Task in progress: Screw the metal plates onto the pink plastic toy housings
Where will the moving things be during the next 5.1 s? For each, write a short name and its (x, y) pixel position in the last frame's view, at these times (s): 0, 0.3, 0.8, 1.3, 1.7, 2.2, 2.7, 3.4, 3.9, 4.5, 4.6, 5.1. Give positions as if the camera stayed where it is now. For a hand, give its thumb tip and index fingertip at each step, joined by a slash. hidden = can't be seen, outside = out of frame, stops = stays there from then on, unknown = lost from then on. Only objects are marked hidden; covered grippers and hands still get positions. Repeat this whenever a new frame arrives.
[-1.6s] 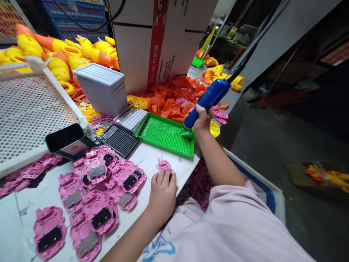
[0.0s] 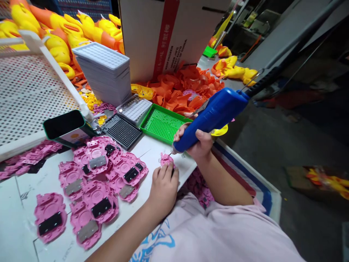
blue electric screwdriver: (212, 119) (210, 121) (208, 126) (207, 128) (238, 115) (267, 110) (248, 102) (215, 91) (209, 92) (244, 94) (251, 107) (232, 122)
pink housing with black plate: (129, 170) (129, 170) (129, 170) (129, 170) (129, 170) (129, 170) (124, 166) (163, 166) (171, 167) (173, 169) (175, 169) (176, 168)
left hand: (174, 178)/(178, 169) (175, 179)/(178, 169) (175, 179)/(177, 169) (177, 181)/(177, 170) (182, 186)/(181, 177) (168, 183)/(162, 168) (139, 180)/(133, 167) (173, 181)/(174, 174) (173, 187)/(177, 171) (176, 185)/(174, 167) (183, 186)/(181, 170) (181, 185)/(182, 171)
right hand: (196, 130)/(186, 126) (194, 132)/(185, 128) (192, 143)/(182, 132) (191, 147)/(179, 132) (223, 127)/(209, 112) (249, 121)/(232, 112) (230, 111)/(224, 115) (203, 94)/(202, 97) (198, 96)/(196, 98) (232, 100)/(217, 99) (238, 114)/(218, 110) (219, 134)/(201, 128)

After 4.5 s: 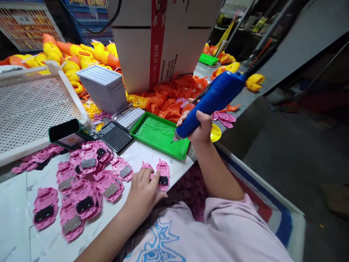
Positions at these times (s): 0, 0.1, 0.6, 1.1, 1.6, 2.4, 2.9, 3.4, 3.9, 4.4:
blue electric screwdriver: (210, 104) (213, 116) (198, 130) (195, 137) (183, 130) (188, 99) (187, 99) (186, 101) (191, 98) (184, 126)
left hand: (160, 191)/(160, 172) (166, 192)/(166, 176) stops
right hand: (198, 110)/(190, 109) (199, 123)/(188, 119) (185, 141)/(176, 135) (179, 151)/(174, 138) (170, 145)/(165, 136) (172, 103)/(177, 106) (172, 103)/(178, 106) (172, 103)/(177, 106) (175, 102)/(180, 105) (168, 136)/(166, 129)

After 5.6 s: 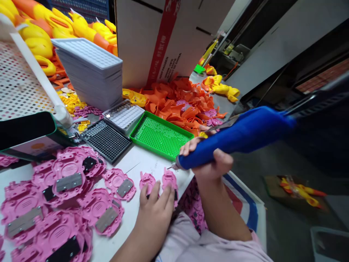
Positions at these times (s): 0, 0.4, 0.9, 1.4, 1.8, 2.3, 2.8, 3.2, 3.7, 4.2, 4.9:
blue electric screwdriver: (233, 138) (210, 106) (207, 103) (212, 102) (231, 127) (216, 142) (217, 154) (215, 142) (208, 103) (207, 103) (209, 105)
pink housing with black plate: (148, 185) (154, 184) (156, 181) (159, 181) stops
left hand: (175, 205)/(175, 192) (175, 207)/(176, 193) (171, 209)/(174, 193) (170, 213)/(172, 194) (167, 205)/(173, 193) stops
right hand: (213, 149)/(203, 137) (200, 107)/(196, 112) (195, 106)/(193, 109) (201, 105)/(196, 109) (217, 138)/(200, 132) (205, 156)/(190, 147) (195, 173)/(183, 150) (203, 156)/(188, 141) (197, 105)/(193, 110) (195, 105)/(191, 110) (199, 108)/(193, 113)

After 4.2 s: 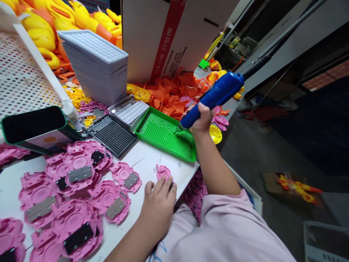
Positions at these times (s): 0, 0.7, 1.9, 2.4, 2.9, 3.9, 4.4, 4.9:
blue electric screwdriver: (213, 99) (215, 101) (218, 128) (211, 135) (215, 145) (278, 164) (231, 101) (207, 95)
pink housing with black plate: (75, 228) (75, 228) (75, 228) (75, 228) (75, 228) (75, 228) (73, 228) (160, 181)
left hand: (173, 196)/(176, 186) (172, 195)/(176, 186) (172, 196)/(177, 186) (173, 195)/(176, 186) (173, 197)/(177, 186) (153, 234)/(151, 218) (85, 258)/(83, 230) (165, 202)/(172, 183)
right hand: (200, 102)/(196, 106) (205, 104)/(198, 109) (211, 139)/(193, 135) (200, 148)/(186, 145) (191, 168)/(178, 146) (273, 165)/(254, 148) (219, 107)/(213, 111) (197, 102)/(193, 108)

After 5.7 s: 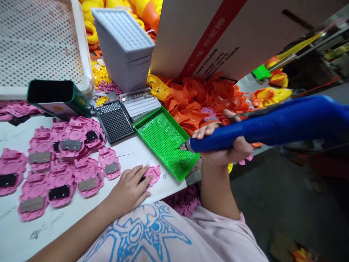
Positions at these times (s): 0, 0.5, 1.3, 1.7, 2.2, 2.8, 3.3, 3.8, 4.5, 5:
blue electric screwdriver: (264, 129) (208, 162) (206, 175) (240, 128) (227, 121) (247, 140) (227, 124) (226, 120) (217, 176) (215, 180)
right hand: (239, 136)/(221, 122) (191, 178)/(182, 146) (188, 198)/(174, 157) (219, 133)/(212, 119) (209, 127)/(202, 118) (237, 144)/(216, 129) (210, 128)/(204, 118) (211, 125)/(202, 118) (204, 195)/(186, 158) (200, 196)/(184, 161)

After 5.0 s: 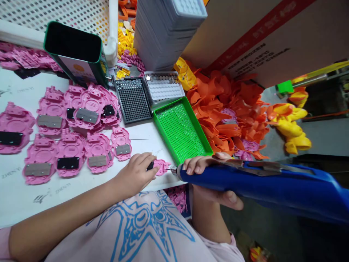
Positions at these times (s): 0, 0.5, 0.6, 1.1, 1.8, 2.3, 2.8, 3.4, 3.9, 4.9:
blue electric screwdriver: (262, 186) (259, 205) (254, 216) (264, 208) (275, 130) (265, 124) (276, 123) (291, 155) (270, 175) (255, 180)
pink housing with grey plate: (98, 154) (98, 154) (98, 154) (98, 154) (98, 154) (98, 154) (93, 153) (126, 168) (155, 170) (155, 170)
pink housing with black plate: (69, 155) (69, 155) (69, 155) (69, 155) (69, 155) (69, 155) (61, 151) (85, 162) (88, 167) (88, 167)
left hand: (154, 173)/(158, 169) (155, 172)/(157, 169) (155, 173)/(157, 169) (156, 179)/(156, 173) (103, 168)/(94, 152) (98, 168)/(92, 155) (92, 170)/(89, 161) (129, 182)/(124, 170) (153, 190)/(154, 174) (154, 189)/(153, 174)
right hand: (233, 197)/(220, 158) (222, 212)/(219, 169) (216, 227)/(212, 182) (230, 219)/(220, 173) (253, 130)/(243, 122) (242, 125)/(236, 119) (254, 125)/(243, 115) (284, 159)/(268, 136) (231, 181)/(218, 155) (229, 194)/(215, 155)

